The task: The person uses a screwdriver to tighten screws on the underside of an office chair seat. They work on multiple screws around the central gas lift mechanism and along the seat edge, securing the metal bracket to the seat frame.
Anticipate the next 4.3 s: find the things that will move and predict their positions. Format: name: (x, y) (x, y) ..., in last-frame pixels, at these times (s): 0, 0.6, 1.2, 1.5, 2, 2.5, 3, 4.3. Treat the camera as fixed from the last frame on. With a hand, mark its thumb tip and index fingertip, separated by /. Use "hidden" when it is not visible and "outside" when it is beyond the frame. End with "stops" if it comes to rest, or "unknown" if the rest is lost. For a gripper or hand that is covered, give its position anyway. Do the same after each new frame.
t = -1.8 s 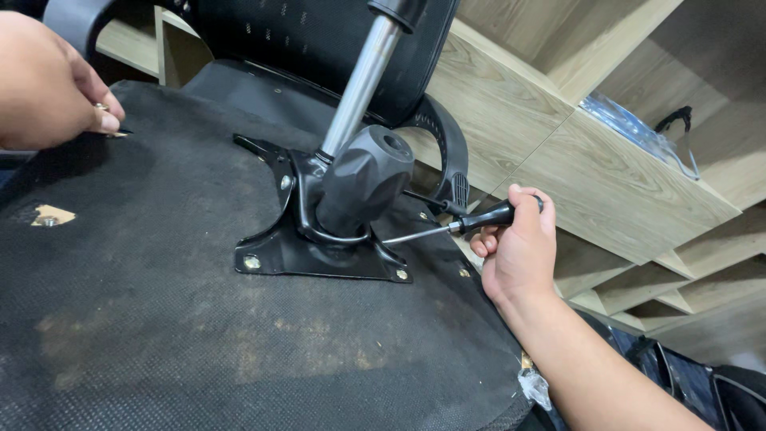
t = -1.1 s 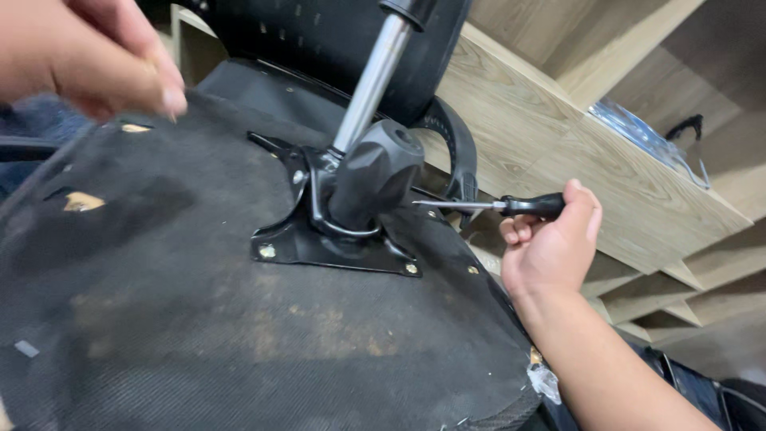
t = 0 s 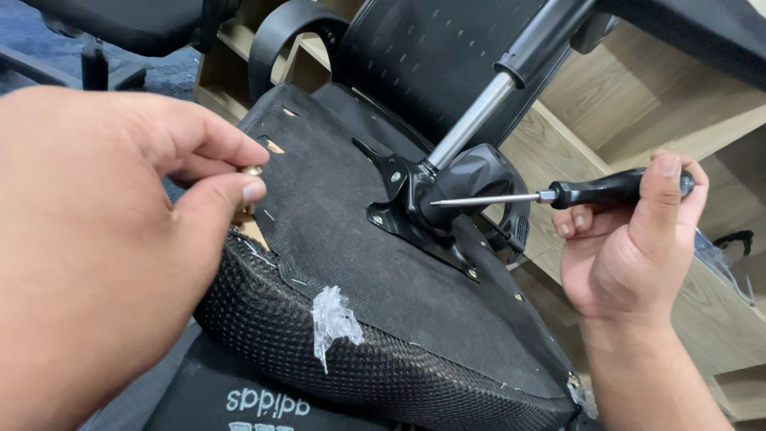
black-handled flathead screwdriver: (563, 195) (518, 184) (465, 145) (459, 142) (458, 138) (442, 110) (401, 30) (385, 4)
small brass screw: (251, 180) (257, 211) (263, 198) (262, 202) (262, 201) (261, 201) (260, 204) (252, 204)
left hand: (256, 185)/(258, 161) (258, 213)/(253, 181) (249, 228)/(233, 211) (249, 237)/(234, 226) (245, 234)/(231, 230) (241, 235)/(228, 241) (247, 233)/(252, 221) (247, 232)/(255, 218)
right hand: (670, 169)/(651, 175) (651, 146)/(628, 145) (594, 118)/(632, 80) (589, 119)/(627, 73) (590, 105)/(631, 60) (582, 46)/outside outside outside

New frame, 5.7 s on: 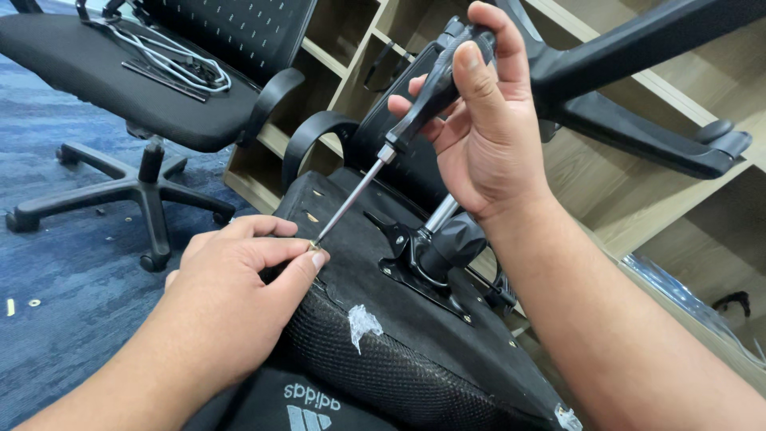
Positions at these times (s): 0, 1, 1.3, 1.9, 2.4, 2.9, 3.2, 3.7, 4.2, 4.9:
left hand: (313, 264)/(313, 258) (317, 267)/(319, 264) (318, 267)/(320, 268) (320, 269)/(321, 269) (320, 272)/(321, 271) (320, 269)/(320, 268) (317, 267)/(316, 265) (316, 270)/(316, 268) (323, 280)/(312, 243) (310, 271)/(315, 264)
right hand: (467, 54)/(475, 13) (482, 46)/(468, 3) (468, 31)/outside (482, 54)/(475, 20) (473, 59)/(475, 14) (464, 42)/(478, 0) (477, 50)/(477, 1) (464, 58)/(472, 4) (461, 60)/outside (458, 37)/outside

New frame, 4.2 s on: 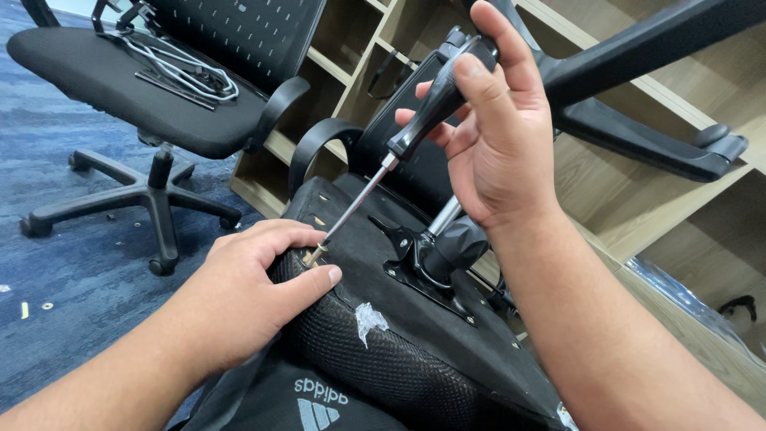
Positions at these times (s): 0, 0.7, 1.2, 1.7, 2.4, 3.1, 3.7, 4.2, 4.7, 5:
black-handled flathead screwdriver: (402, 146) (400, 146) (392, 157) (387, 156) (392, 161) stops
small brass screw: (316, 254) (318, 250) (311, 269) (303, 272) (303, 275) (303, 270) (304, 272) (308, 267) (310, 261) (312, 260)
left hand: (332, 275)/(322, 240) (320, 266)/(324, 261) (315, 288)/(318, 276) (311, 284)/(316, 278) (304, 292)/(312, 278) (304, 289)/(316, 281) (306, 287)/(319, 281) (311, 282)/(320, 278) (314, 277)/(321, 273) (316, 274)/(326, 273)
right hand: (463, 67)/(480, 2) (461, 46)/outside (473, 66)/(458, 31) (469, 71)/(461, 29) (477, 83)/(462, 32) (481, 80)/(470, 31) (471, 76)/(466, 38) (458, 79)/(461, 36) (475, 84)/(470, 48) (477, 73)/(467, 32)

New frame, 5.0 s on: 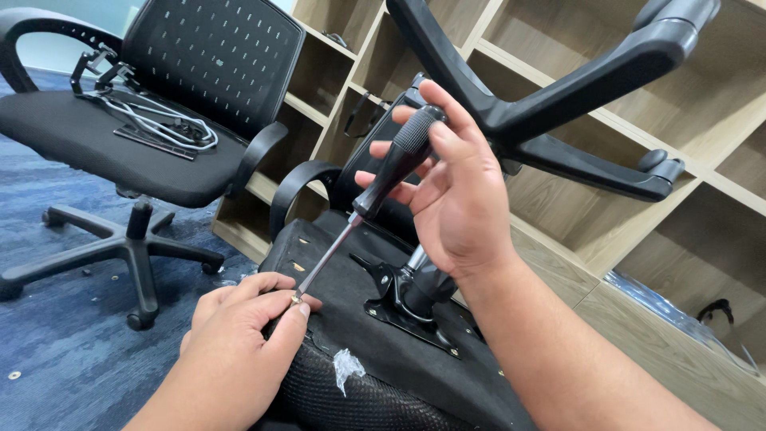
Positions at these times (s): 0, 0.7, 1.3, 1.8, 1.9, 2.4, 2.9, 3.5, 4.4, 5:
left hand: (300, 315)/(311, 311) (299, 313)/(312, 309) (304, 317)/(311, 311) (303, 316)/(312, 308) (303, 316)/(312, 308) (305, 316)/(312, 307) (303, 313)/(312, 304) (300, 312)/(313, 303) (306, 312)/(313, 287) (310, 303)/(311, 290)
right hand: (434, 128)/(424, 90) (435, 130)/(437, 98) (420, 130)/(428, 98) (433, 130)/(440, 103) (435, 135)/(441, 105) (416, 127)/(431, 92) (447, 115)/(433, 85) (427, 119)/(431, 81) (441, 113)/(433, 94) (435, 106)/(429, 84)

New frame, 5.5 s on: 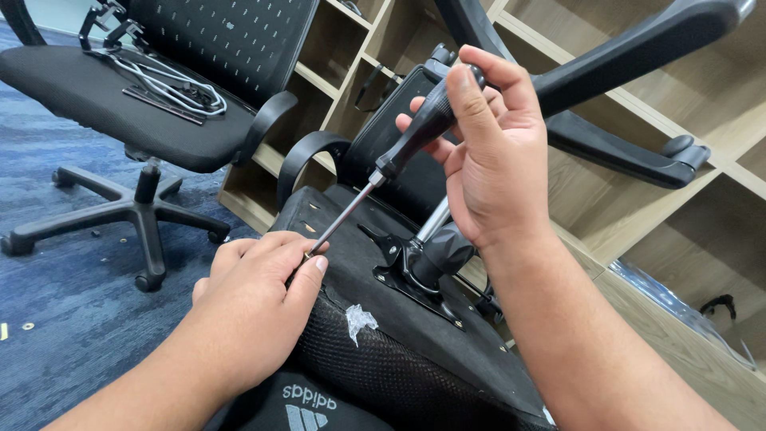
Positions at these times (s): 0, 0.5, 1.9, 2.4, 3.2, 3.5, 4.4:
black-handled flathead screwdriver: (389, 164) (387, 162) (384, 162) (382, 168) (357, 151) (359, 157) (367, 163)
left hand: (321, 269)/(318, 260) (320, 268)/(317, 257) (321, 273)/(313, 244) (393, 106)/(381, 87) (488, 106)/(462, 79) (483, 103)/(457, 76) (443, 109)/(418, 80)
right hand: (462, 70)/(459, 44) (487, 81)/(470, 53) (434, 77)/(447, 31) (431, 87)/(452, 32) (337, 263)/(321, 201) (349, 253)/(320, 227) (365, 238)/(329, 232)

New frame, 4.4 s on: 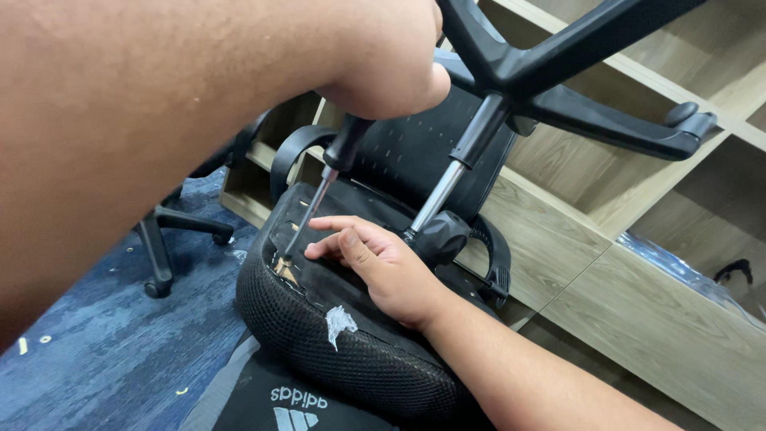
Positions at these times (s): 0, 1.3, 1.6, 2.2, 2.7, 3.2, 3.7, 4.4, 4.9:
left hand: (410, 93)/(384, 65) (349, 102)/(320, 75) (346, 107)/(318, 79) (339, 110)/(313, 84) (336, 105)/(310, 79) (330, 104)/(306, 80) stops
right hand: (346, 232)/(312, 228) (341, 243)/(316, 234) (338, 246)/(314, 234) (337, 246)/(315, 236) (338, 246)/(313, 239) stops

